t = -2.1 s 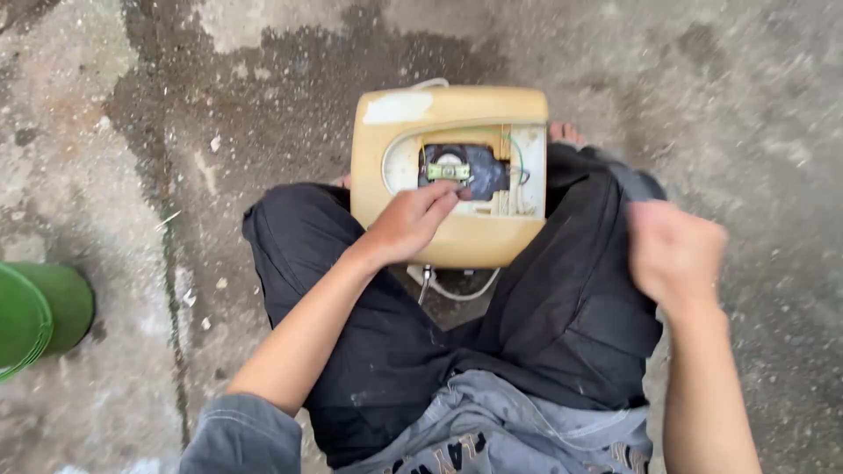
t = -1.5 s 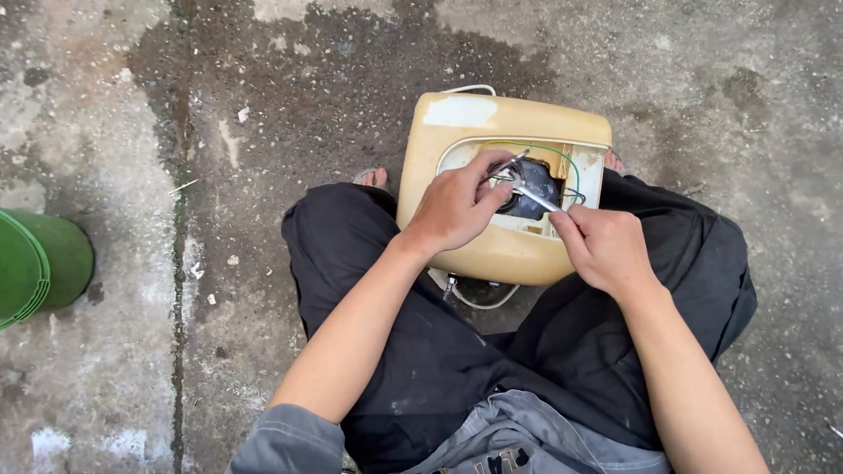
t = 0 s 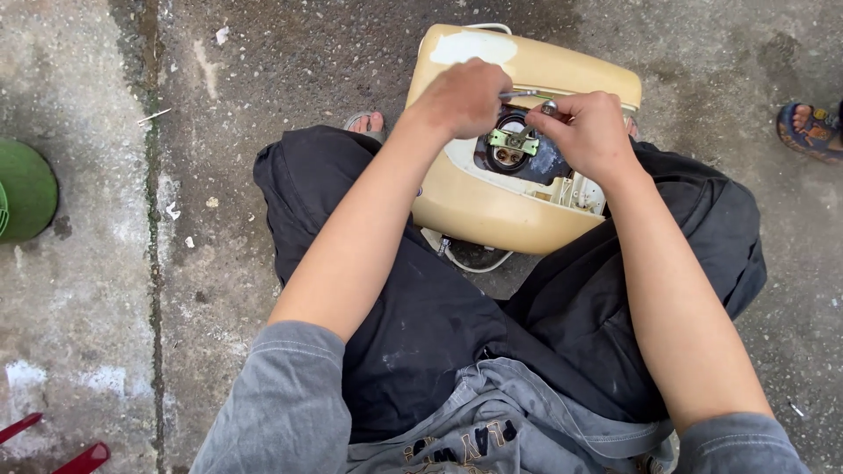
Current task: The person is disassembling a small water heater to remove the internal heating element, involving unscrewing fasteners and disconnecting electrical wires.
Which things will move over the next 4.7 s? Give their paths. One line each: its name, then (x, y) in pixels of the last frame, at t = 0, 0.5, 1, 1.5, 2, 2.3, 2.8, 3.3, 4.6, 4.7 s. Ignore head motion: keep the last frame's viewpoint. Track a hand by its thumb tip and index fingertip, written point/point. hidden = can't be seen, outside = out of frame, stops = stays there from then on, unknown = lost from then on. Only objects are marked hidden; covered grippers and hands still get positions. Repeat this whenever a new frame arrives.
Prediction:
silver socket wrench: (529, 96) (532, 110) (529, 96) (549, 90) (546, 89) (547, 98) (546, 96) (544, 83) (544, 121) (542, 127)
left hand: (482, 103)/(497, 102) (522, 118)/(516, 141) (534, 105)/(529, 112) (547, 105)/(531, 105) (545, 109)/(534, 118) (540, 115)/(529, 122) (535, 120)/(524, 120) (544, 101)/(534, 98) (512, 106)/(522, 95) (523, 119)/(530, 97)
right hand: (535, 117)/(552, 132) (541, 114)/(541, 130) (520, 155)/(535, 157) (499, 167)/(518, 153) (527, 190)/(538, 148) (530, 177)/(536, 151) (538, 166)/(534, 151) (500, 168)/(525, 137) (568, 142)/(555, 134) (564, 142)/(546, 127)

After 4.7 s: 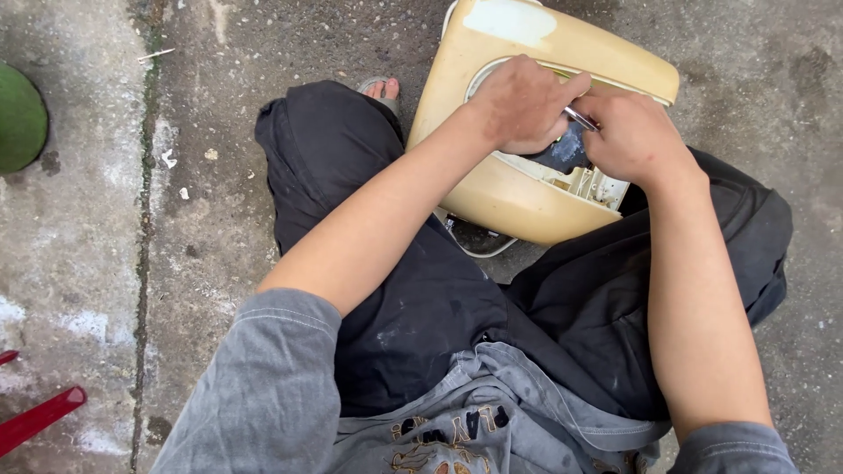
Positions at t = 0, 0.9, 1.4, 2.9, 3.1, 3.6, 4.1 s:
silver socket wrench: (574, 116) (569, 105) (547, 126) (549, 136) (553, 140) (543, 140) (541, 134)
left hand: (555, 107)/(565, 83) (552, 82)/(547, 86) (545, 95)/(555, 105) (547, 106)/(549, 105) stops
right hand: (596, 134)/(578, 117) (568, 129)/(577, 140) (523, 161)/(548, 164) (520, 148)/(535, 165) (514, 153)/(535, 167) (512, 157)/(509, 149) (533, 141)/(503, 166)

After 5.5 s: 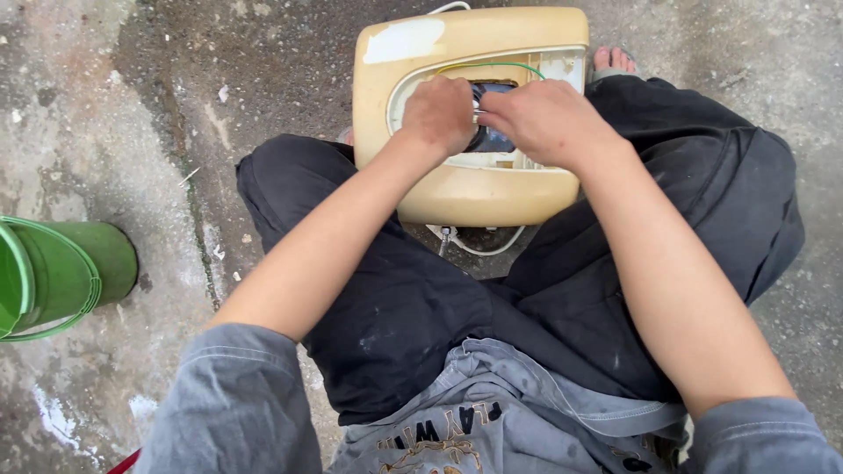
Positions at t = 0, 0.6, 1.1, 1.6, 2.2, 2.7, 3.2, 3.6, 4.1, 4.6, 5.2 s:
silver socket wrench: (476, 111) (473, 105) (439, 121) (461, 115) (454, 119) (447, 126) stops
left hand: (457, 115)/(452, 114) (466, 75)/(450, 87) (451, 93)/(437, 92) (444, 81)/(430, 86) (458, 75)/(436, 79) (460, 90)/(442, 90) (453, 87)/(435, 87) (455, 88)/(435, 91) (461, 88)/(442, 92) (464, 88)/(444, 93) (454, 89)/(434, 95)
right hand: (486, 118)/(507, 117) (467, 122)/(489, 138) (429, 131)/(432, 151) (524, 117)/(507, 78) (489, 140)/(494, 114) (485, 146)/(496, 125) (485, 153)/(491, 109) (485, 152)/(496, 114) (491, 147)/(496, 114) (502, 137)/(481, 119) (501, 130)/(474, 114)

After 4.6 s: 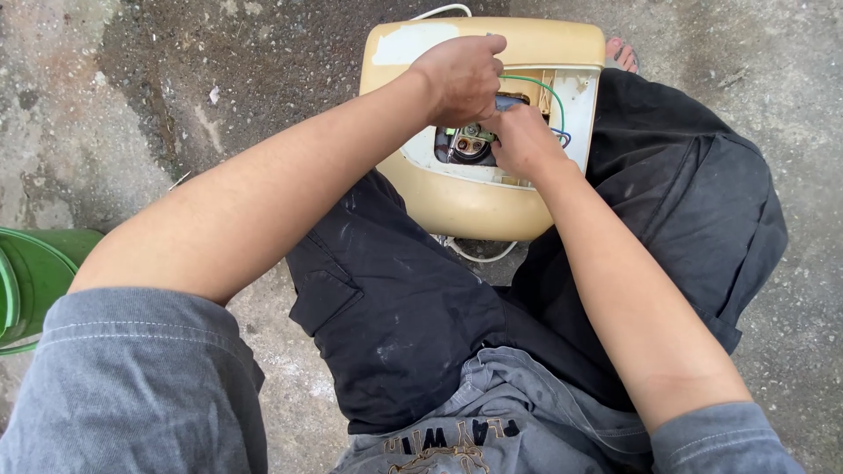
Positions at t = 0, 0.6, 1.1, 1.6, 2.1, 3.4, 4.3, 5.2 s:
silver socket wrench: (456, 137) (450, 137) (445, 144) (448, 147) (444, 137) (450, 151) (430, 145) (444, 149)
left hand: (469, 96)/(450, 101) (459, 98)/(439, 104) (455, 109)/(442, 110) (455, 109)/(436, 111) (462, 100)/(446, 103) (451, 114)/(431, 118) (449, 112)/(429, 111) (450, 107)/(430, 118)

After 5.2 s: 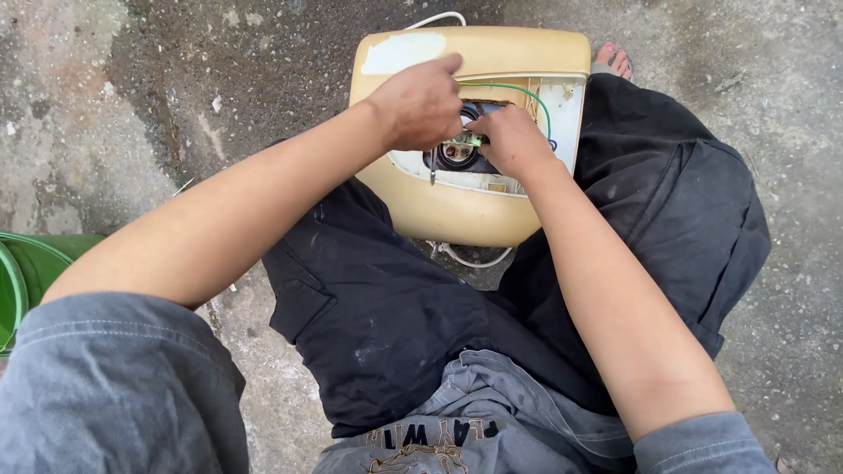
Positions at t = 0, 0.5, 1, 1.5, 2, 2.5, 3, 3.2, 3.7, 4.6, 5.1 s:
silver socket wrench: (435, 155) (422, 144) (445, 125) (464, 144) (421, 151) (447, 150) (424, 159) (424, 155) (452, 130) (424, 156) (419, 151)
left hand: (440, 114)/(420, 125) (442, 108)/(415, 109) (423, 109)/(421, 117) (441, 121)/(429, 122) (439, 117)/(418, 118) (436, 124)/(422, 128) (435, 123)/(414, 130) (438, 122)/(417, 123) (435, 107)/(414, 114) (432, 119)/(412, 126) (432, 117)/(417, 121)

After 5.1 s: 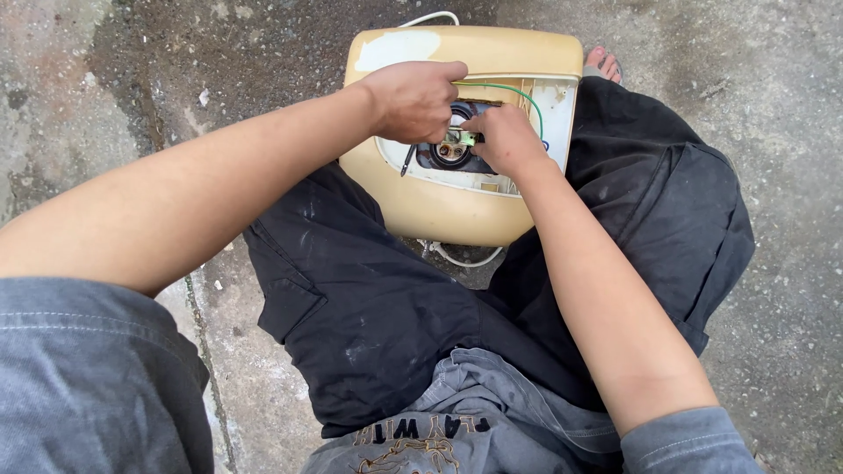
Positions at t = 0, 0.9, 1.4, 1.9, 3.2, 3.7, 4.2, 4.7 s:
silver socket wrench: (412, 150) (447, 145) (418, 153) (415, 159) (423, 161) (408, 154) (409, 155) (430, 164)
left hand: (425, 116)/(410, 120) (430, 122)/(417, 117) (424, 114)/(405, 122) (435, 127)/(415, 131) (427, 122)/(409, 129) (420, 121)/(401, 127) (421, 122)/(404, 125) (452, 132)/(423, 129)

